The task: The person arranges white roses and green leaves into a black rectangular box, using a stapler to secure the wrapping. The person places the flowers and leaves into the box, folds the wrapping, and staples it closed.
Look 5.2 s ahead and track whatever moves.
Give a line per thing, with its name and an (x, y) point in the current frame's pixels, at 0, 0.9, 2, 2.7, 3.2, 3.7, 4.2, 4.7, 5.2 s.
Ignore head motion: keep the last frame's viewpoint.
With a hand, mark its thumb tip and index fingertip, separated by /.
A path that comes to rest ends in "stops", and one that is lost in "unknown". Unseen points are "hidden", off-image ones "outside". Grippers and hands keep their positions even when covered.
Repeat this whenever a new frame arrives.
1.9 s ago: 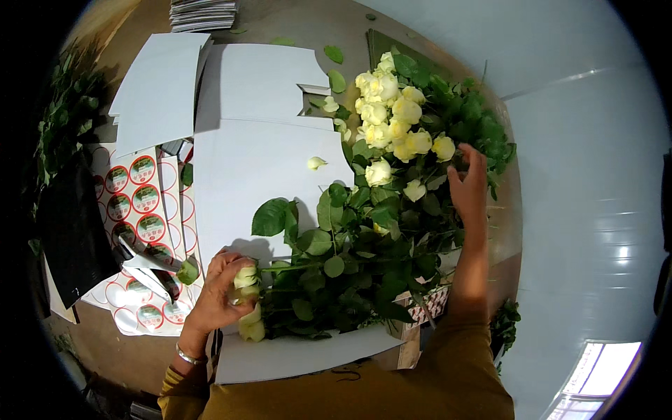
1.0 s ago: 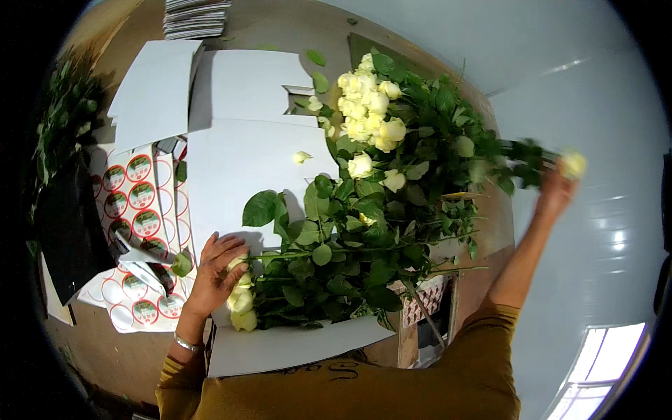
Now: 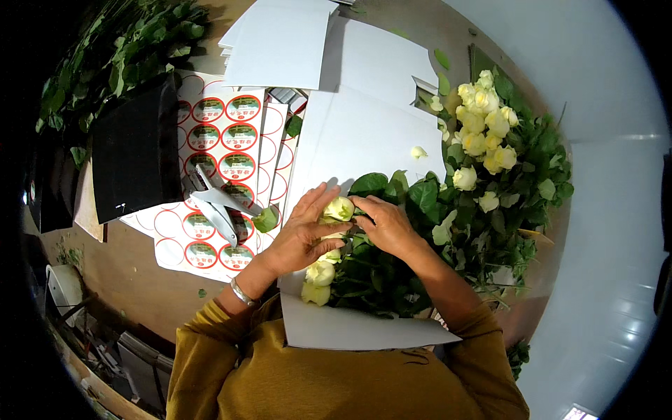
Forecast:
white cardboard divider sheet: (281, 44) (282, 30) (342, 260) (354, 247) (350, 249) (353, 249) (352, 247) (351, 246) (354, 250)
pale yellow rose: hidden hidden hidden (507, 158) (507, 158) (530, 196) (469, 204) stops
pale yellow rose: hidden hidden hidden hidden hidden (497, 162) (494, 164) (547, 215) (639, 244)
left hand: (339, 247)/(350, 224) (354, 243)/(362, 199) (357, 207)/(354, 194) (333, 259)/(351, 217) (327, 299)/(346, 229) (327, 298)/(348, 228) unknown
right hand: (356, 219)/(352, 197) (309, 87)/(304, 58) (364, 236)/(377, 194) (331, 300)/(341, 247) (502, 210)/(498, 194) (517, 203)/(531, 182) (494, 173)/(505, 152) (529, 219)/(548, 197) (623, 250)/(635, 244)

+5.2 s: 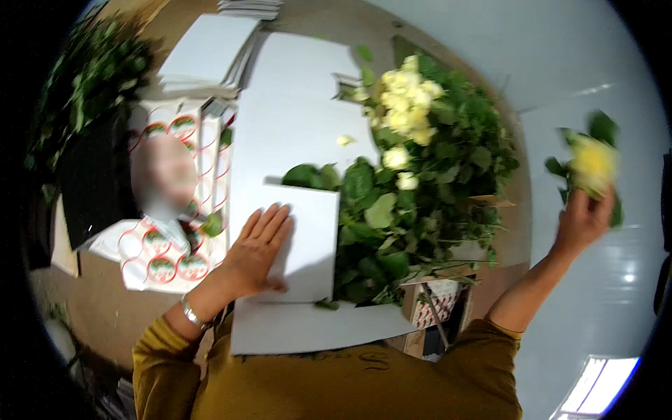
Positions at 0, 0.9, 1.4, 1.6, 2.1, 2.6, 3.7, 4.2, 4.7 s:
pale yellow rose: (593, 163) (271, 299) stops
pale yellow rose: hidden (416, 129) (466, 146) (582, 171) (406, 186) (406, 186) hidden hidden hidden
pale yellow rose: hidden hidden hidden hidden (418, 133) (457, 150) (405, 187) stops
pale yellow rose: hidden hidden hidden hidden hidden hidden (455, 127) (512, 156) (419, 185)
right hand: (578, 177)/(590, 167) (341, 249)/(333, 233) (461, 160)/(472, 142) (571, 165)/(580, 154) (430, 130)/(439, 114) (446, 163)/(453, 136) (447, 139)/(453, 119) (499, 167)/(516, 151) (426, 129)/(430, 108)

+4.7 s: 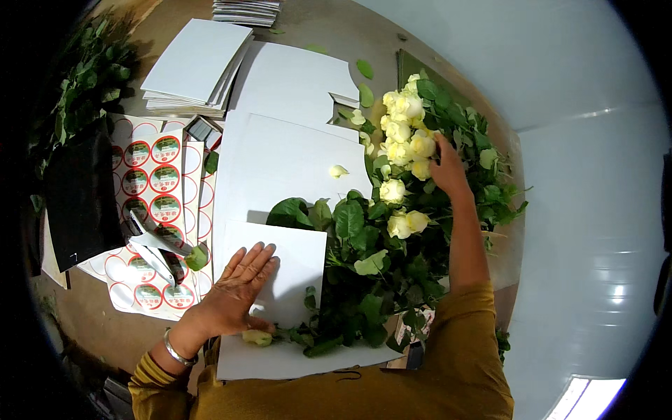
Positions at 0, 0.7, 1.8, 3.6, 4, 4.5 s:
pale yellow rose: (423, 144) (333, 253) (262, 317) (266, 319) (264, 317) hidden
pale yellow rose: hidden hidden (529, 145) (424, 202) (415, 177) (415, 177)
right hand: (427, 159)/(433, 136) (361, 276)/(358, 249) (526, 154)/(532, 141) (442, 219)/(440, 193) (438, 135)/(433, 123) (436, 152)/(430, 135)

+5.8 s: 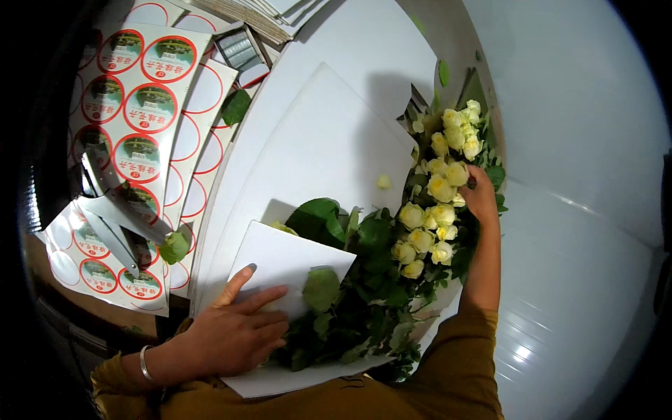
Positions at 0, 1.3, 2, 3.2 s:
pale yellow rose: (456, 173) (591, 338) (269, 327) (252, 322)
pale yellow rose: hidden (459, 198) (515, 283) (427, 233)
left hand: (279, 344)/(277, 332) (273, 340)/(279, 327) (274, 334)/(296, 295) (264, 326)/(281, 311)
right hand: (459, 188)/(461, 169) (582, 323)/(590, 320) (528, 332)/(544, 319) (471, 182)/(485, 174)

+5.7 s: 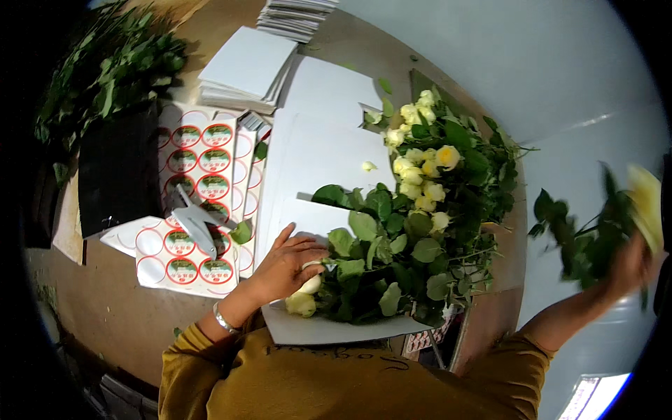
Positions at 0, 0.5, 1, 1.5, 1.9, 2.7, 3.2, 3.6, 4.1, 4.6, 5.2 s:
pale yellow rose: (312, 267) (311, 266) (306, 265) (303, 262) (294, 259) (303, 268) (309, 270) (305, 269) (308, 269) (311, 269) hidden
slender cream rosebud: hidden (337, 220) (319, 214) (631, 233) (377, 361) hidden hidden hidden hidden hidden hidden
pale yellow rose: hidden hidden hidden hidden hidden (398, 135) (402, 142) (456, 155) (589, 159) (437, 172) (446, 182)
pale yellow rose: hidden hidden hidden hidden hidden hidden hidden hidden hidden (411, 120) (424, 135)
left hand: (322, 272)/(326, 254) (321, 273)/(324, 253) (315, 273)/(320, 253) (309, 267)/(315, 250) (298, 263)/(308, 248) (313, 275)/(317, 257) (317, 279)/(321, 260) (313, 277)/(318, 258) (316, 277)/(318, 258) (318, 278)/(323, 258) (319, 285)/(322, 265)

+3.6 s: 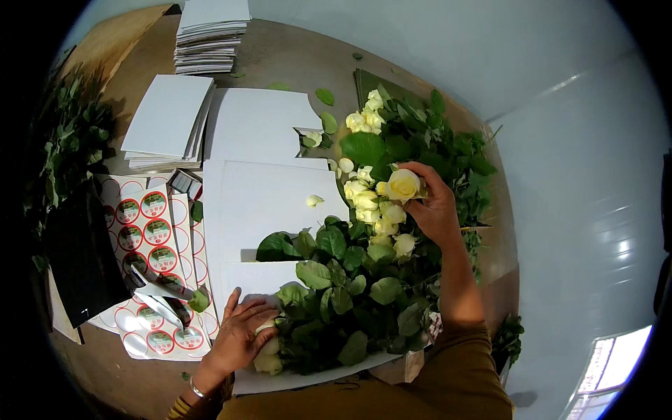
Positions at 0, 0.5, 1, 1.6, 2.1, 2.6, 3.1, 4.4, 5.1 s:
pale yellow rose: (403, 185) (585, 171) (393, 192) (404, 204) stops
pale yellow rose: hidden hidden (359, 131) (377, 144) (387, 173) (370, 158) stops
small bunch of pale yellow roses: hidden hidden hidden (368, 103) (368, 103) (380, 104) (393, 122) (465, 218) (467, 192)
left hand: (276, 334)/(276, 315) (278, 334)/(276, 315) (280, 335)/(280, 315) (282, 342)/(281, 321) (282, 344)/(281, 324) (284, 354)/(283, 336) (284, 356)/(282, 339) (270, 351)/(270, 331) (276, 348)/(274, 329)
right hand: (394, 199)/(401, 167) (555, 159)/(574, 151) (401, 200)/(409, 170) (388, 159)/(387, 143) (409, 186)/(401, 170) (406, 133)/(402, 107) (412, 136)/(411, 126) (449, 226)/(459, 216) (453, 209)/(458, 194)

